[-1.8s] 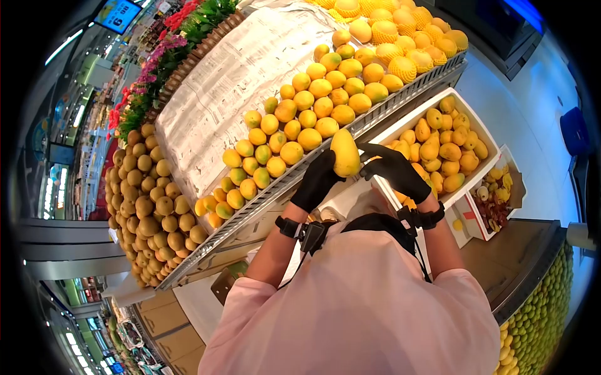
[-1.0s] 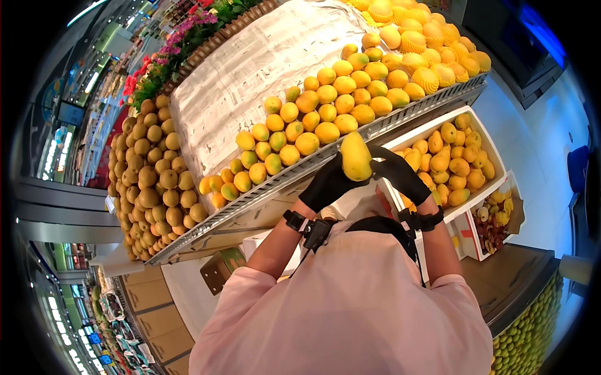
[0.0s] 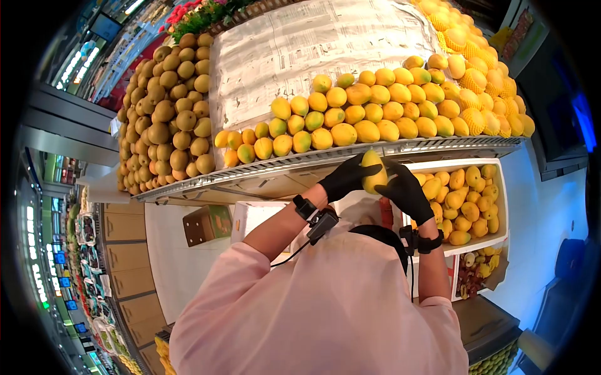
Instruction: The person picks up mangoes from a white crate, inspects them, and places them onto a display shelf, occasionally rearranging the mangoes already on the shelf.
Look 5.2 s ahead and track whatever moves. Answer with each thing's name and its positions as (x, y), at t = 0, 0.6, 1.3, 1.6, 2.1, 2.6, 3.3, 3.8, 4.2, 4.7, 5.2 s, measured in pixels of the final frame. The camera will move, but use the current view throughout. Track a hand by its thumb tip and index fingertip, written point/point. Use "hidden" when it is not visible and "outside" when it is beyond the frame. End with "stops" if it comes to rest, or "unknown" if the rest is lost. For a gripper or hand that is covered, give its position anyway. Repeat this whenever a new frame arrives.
yellow-green mango: (373, 172) (305, 134) (261, 112) stops
left hand: (380, 166)/(382, 160) (298, 132)/(304, 123) (260, 119)/(259, 100) (264, 118)/(264, 103) (265, 120)/(265, 104) (263, 119)/(261, 99) (305, 110)/(309, 107) (364, 140)/(368, 138) (379, 155)/(382, 157) (359, 147)/(363, 153) (347, 157)/(352, 162)
right hand: (377, 188)/(387, 165) (371, 171)/(374, 158) (366, 159)/(371, 156) (365, 162)/(370, 159) (366, 161)/(369, 161) (371, 162)/(374, 161) (409, 206)/(408, 207) (431, 230)/(431, 236) (435, 237)/(436, 237) (476, 220)/(474, 222) (481, 201)/(487, 213)

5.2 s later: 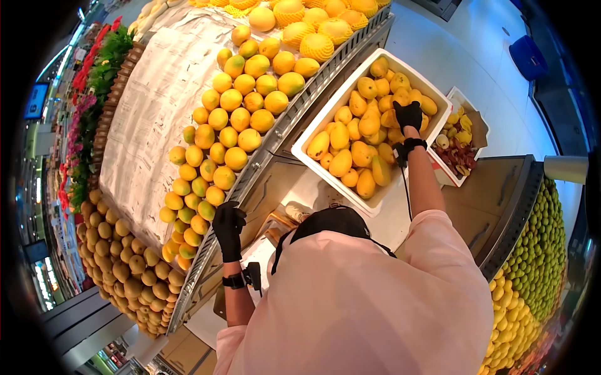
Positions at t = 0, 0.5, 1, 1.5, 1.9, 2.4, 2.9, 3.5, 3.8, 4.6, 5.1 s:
orange-yellow mango: hidden hidden (398, 85) (336, 116) (276, 159) (281, 172) (290, 169) (219, 92) (194, 70) (215, 71) (216, 71)
left hand: (229, 206)/(237, 204) (232, 211)/(239, 209) (227, 211)/(235, 210) (235, 194)/(244, 190) (269, 179)/(266, 152) (284, 190)/(272, 156) (294, 186)/(286, 153) (225, 100)/(221, 86) (201, 74)/(196, 67) (211, 78)/(215, 63) (205, 63)/(205, 50)
right hand: (393, 102)/(410, 106) (388, 96)/(409, 99) (399, 91)/(398, 95) (328, 144)/(324, 122) (283, 178)/(281, 138) (290, 189)/(286, 148) (301, 187)/(299, 141) (301, 134)/(302, 103) (306, 129)/(309, 105) (320, 123)/(323, 106) (352, 151)/(351, 152)

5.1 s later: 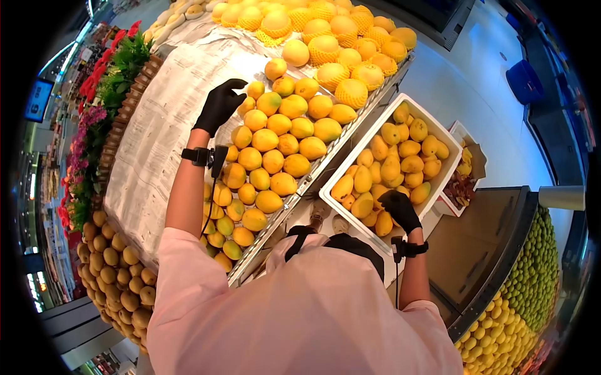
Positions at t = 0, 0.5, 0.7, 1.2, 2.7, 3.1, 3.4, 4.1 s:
yellow mango: hidden hidden hidden hidden (405, 199) (397, 204) (383, 208) (329, 216)
left hand: (244, 98)/(244, 83) (317, 162)/(320, 161) (340, 197)/(346, 198) (324, 224)/(331, 225) (327, 243)/(329, 239) (335, 239)/(336, 235) (347, 227)/(348, 218) (343, 239)/(340, 223)
right hand: (382, 201)/(380, 201) (396, 222)/(394, 222) (410, 215)/(408, 216) (418, 210)/(417, 209) (410, 203)/(403, 193) (400, 222)/(390, 196) (389, 220)/(384, 187) (375, 225)/(365, 207)

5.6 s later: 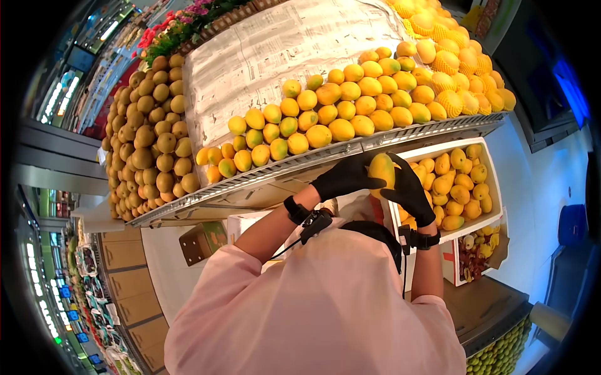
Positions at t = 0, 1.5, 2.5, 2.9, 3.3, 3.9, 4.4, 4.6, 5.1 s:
yellow mango: (381, 174) (210, 134) (221, 132) stops
left hand: (383, 185)/(384, 157) (214, 139)/(207, 123) (222, 140)/(221, 124) (221, 143)/(223, 127) (219, 142)/(224, 125) (213, 115)/(215, 111) (284, 108)/(289, 109) (310, 113)/(317, 120) (338, 131)/(341, 143)
right hand: (380, 192)/(389, 154) (332, 141)/(335, 124) (319, 140)/(324, 127) (326, 142)/(329, 131) (341, 150)/(345, 138) (385, 167)/(380, 173) (416, 209)/(414, 206) (418, 219)/(418, 221) (433, 217)/(435, 215)

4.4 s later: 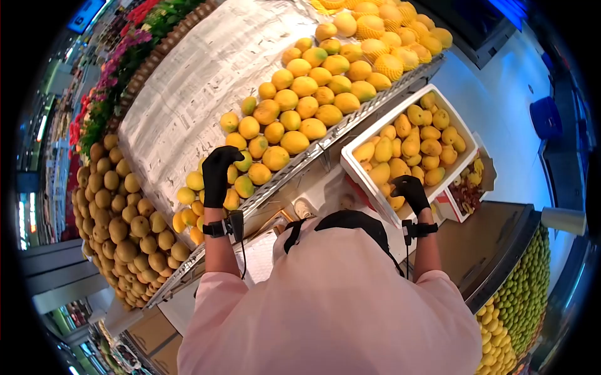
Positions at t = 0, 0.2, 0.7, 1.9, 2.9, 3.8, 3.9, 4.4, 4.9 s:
golden yellow mango: (410, 143) (410, 143) (410, 143) (411, 141) (416, 144) (348, 154) (345, 157) (309, 171) (260, 185)
left hand: (231, 154)/(236, 151) (258, 147)/(267, 151) (293, 154)/(301, 162) (288, 176)/(298, 177) (350, 156)/(355, 154) (341, 162)/(340, 149) (335, 164)/(335, 151) (307, 184)/(303, 160) (265, 198)/(251, 169)
right hand: (396, 185)/(393, 182) (401, 191)/(402, 192) (414, 182)/(415, 179) (402, 144)/(409, 151) (413, 157)/(409, 142) (360, 165)/(351, 152) (357, 166)/(346, 153) (326, 172)/(321, 160) (275, 180)/(269, 165)

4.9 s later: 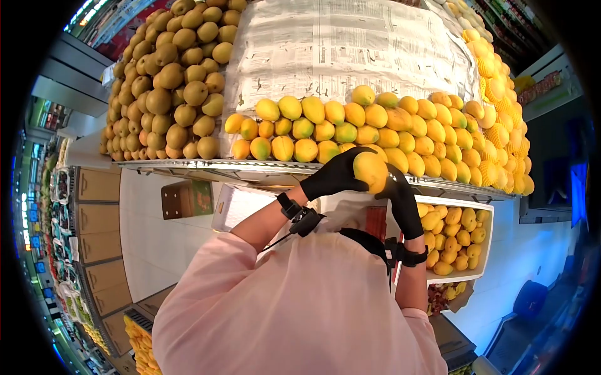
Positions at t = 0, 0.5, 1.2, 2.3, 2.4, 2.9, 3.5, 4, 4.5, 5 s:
golden yellow mango: (370, 172) (326, 148) (231, 99) (250, 111) stops
left hand: (369, 187)/(375, 154) (322, 162)/(327, 130) (237, 107)/(230, 89) (250, 121)/(254, 100) (249, 119)/(251, 95) (237, 93)/(240, 87) (295, 111)/(300, 122) (350, 130)/(352, 140) (386, 160)/(386, 168) (387, 178)/(385, 188)
right hand: (386, 181)/(387, 165) (342, 154)/(345, 135) (339, 146)/(338, 136) (343, 156)/(341, 151) (346, 160)/(344, 154) (375, 184)/(369, 182) (388, 231)/(389, 228) (406, 253)/(401, 256) (407, 267)/(411, 266) (425, 245)/(430, 250)

